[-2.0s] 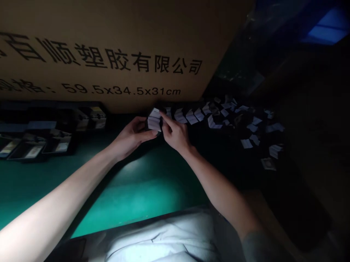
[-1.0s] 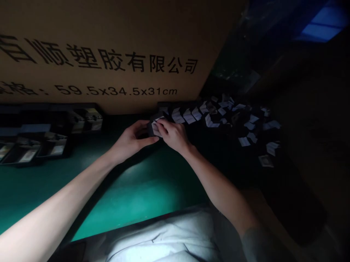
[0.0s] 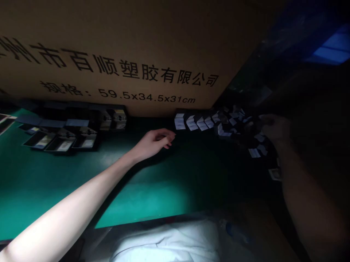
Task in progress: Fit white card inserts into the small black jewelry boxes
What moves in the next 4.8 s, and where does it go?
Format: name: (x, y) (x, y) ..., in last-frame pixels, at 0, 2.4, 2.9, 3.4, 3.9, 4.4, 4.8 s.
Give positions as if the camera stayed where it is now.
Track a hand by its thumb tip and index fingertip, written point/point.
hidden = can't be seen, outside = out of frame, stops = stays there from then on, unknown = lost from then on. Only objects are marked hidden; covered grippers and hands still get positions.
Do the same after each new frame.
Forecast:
small black hinged jewelry box: (86, 138) (86, 138) (107, 137) (126, 136) (144, 134) (147, 134) (158, 136)
right hand: (265, 125)/(259, 120) (233, 109)/(235, 106) (229, 108)/(234, 105) (244, 109)/(245, 108) (247, 109)/(244, 106) (233, 122)/(229, 122) (230, 120)/(228, 120)

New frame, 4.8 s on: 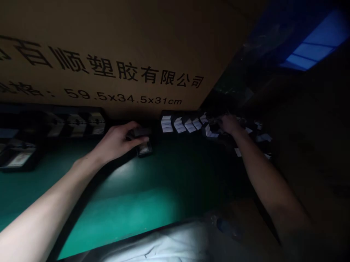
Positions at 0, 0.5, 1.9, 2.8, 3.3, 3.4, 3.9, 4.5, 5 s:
small black hinged jewelry box: (142, 141) (142, 139) (139, 138) (135, 131) (141, 136) (142, 137) (150, 135) (159, 135) (158, 133)
white card insert: hidden hidden hidden (224, 149) (160, 140) (161, 138) (158, 137) stops
left hand: (147, 138)/(142, 132) (146, 135)/(144, 133) (146, 129)/(144, 129) (137, 125)/(138, 122) unknown
right hand: (218, 121)/(215, 122) (218, 124)/(213, 120) (217, 168)/(212, 164) (220, 151)/(223, 149) (151, 140)/(160, 143) (152, 140)/(158, 142) (164, 138)/(156, 136) (158, 140)/(152, 139) (160, 138)/(152, 136)

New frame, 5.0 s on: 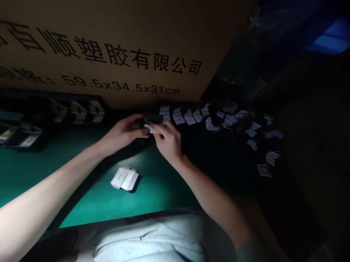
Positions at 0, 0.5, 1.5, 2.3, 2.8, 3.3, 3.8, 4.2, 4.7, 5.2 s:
small black hinged jewelry box: (153, 123) (154, 125) (152, 126) (152, 124) (151, 124) (142, 123) (147, 126) stops
white card insert: (151, 129) (150, 131) (147, 130) (148, 128) (145, 129) (144, 120) (145, 123) stops
left hand: (150, 131)/(148, 119) (157, 132)/(156, 120) (149, 133)/(151, 121) (151, 132)/(152, 123) (150, 132)/(148, 125) (146, 128)/(142, 123) (147, 130)/(147, 125) (146, 131)/(148, 126) (144, 130)/(148, 125) (148, 130)/(146, 126)
right hand: (156, 129)/(148, 127) (152, 132)/(144, 128) (153, 133)/(142, 126) (154, 132)/(145, 126) (152, 133)/(142, 127) (147, 134)/(141, 130) (155, 137)/(147, 120) stops

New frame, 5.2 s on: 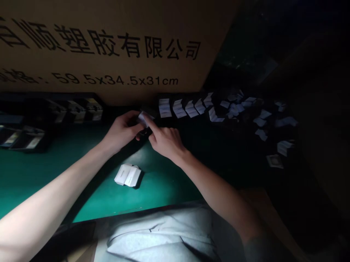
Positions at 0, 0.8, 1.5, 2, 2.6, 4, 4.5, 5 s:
small black hinged jewelry box: (145, 122) (144, 121) (147, 119) (147, 120) (148, 122) (141, 113) (141, 113) (144, 113)
white card insert: (143, 119) (141, 118) (145, 118) (143, 119) (144, 122) (141, 110) (141, 110) (145, 109)
folded white card insert with print: (128, 175) (128, 175) (128, 175) (128, 175) (128, 175) (127, 175) (128, 160) (148, 120)
left hand: (148, 125)/(145, 121) (146, 127)/(142, 120) (147, 116)/(143, 106) (141, 110)/(144, 118) (145, 113)/(148, 121) (146, 122)/(136, 101) (146, 122)/(137, 101) (140, 123)/(141, 102)
right hand: (155, 134)/(145, 113) (155, 134)/(144, 113) (155, 132)/(150, 112) (155, 132)/(148, 118) (154, 133)/(147, 118) (131, 163)/(129, 158) (130, 165)/(126, 157) (150, 127)/(151, 116)

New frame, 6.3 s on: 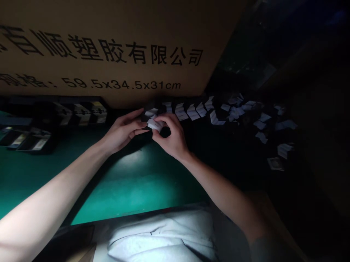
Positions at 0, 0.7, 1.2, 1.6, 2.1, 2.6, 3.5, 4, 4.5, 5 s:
small black hinged jewelry box: (151, 116) (144, 106) (146, 109) (146, 115) (154, 121) (148, 115) (144, 110) (139, 102) (140, 104) (146, 118)
white card insert: (151, 113) (142, 107) (145, 107) (151, 105) hidden hidden hidden hidden hidden hidden
folded white card insert with print: (156, 124) (157, 123) (158, 122) (162, 117) (165, 118) (154, 126) (150, 135) (148, 130) (152, 131) (158, 121)
left hand: (145, 123)/(144, 110) (137, 113)/(143, 106) (139, 114)/(141, 109) (140, 111)/(146, 112) (149, 141)/(156, 129) (142, 119)/(150, 119) (140, 111)/(144, 114) (138, 109)/(140, 112) (139, 111)/(139, 112) (147, 125)/(149, 116)
right hand: (156, 129)/(155, 122) (158, 129)/(155, 116) (160, 128)/(156, 115) (163, 124)/(161, 112) (161, 127)/(163, 112) (152, 133)/(156, 122) (149, 130)/(152, 127) (147, 136)/(149, 131) (150, 133)/(154, 128) (157, 121)/(166, 118)

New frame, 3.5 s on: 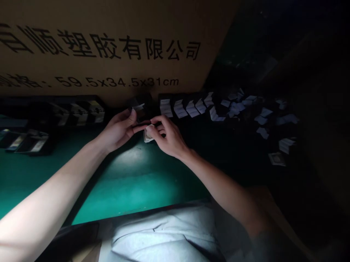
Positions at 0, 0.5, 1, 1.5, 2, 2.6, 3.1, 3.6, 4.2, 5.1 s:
small black hinged jewelry box: (142, 108) (136, 100) (138, 102) (144, 116) (145, 118) (147, 117) (150, 118) (149, 117) (150, 119) (148, 120)
folded white card insert with print: (149, 133) (146, 129) (150, 129) (156, 119) (154, 123) (151, 120) (152, 121) (152, 121) (151, 122) (150, 123)
left hand: (138, 110)/(142, 112) (135, 107)/(138, 110) (136, 109)/(137, 111) (144, 123)/(147, 115) (149, 125)/(144, 114) (147, 126)/(147, 116) (148, 125)/(147, 117) (147, 123)/(147, 116) (150, 122)/(149, 116) (147, 119)/(151, 119)
right hand: (147, 129)/(150, 126) (145, 135)/(147, 129) (148, 132)/(153, 126) (155, 119)/(164, 115) (152, 124)/(159, 119) (148, 126)/(154, 119) (150, 125)/(153, 119) (151, 124)/(148, 119) (150, 125)/(147, 121) (147, 128)/(147, 121)

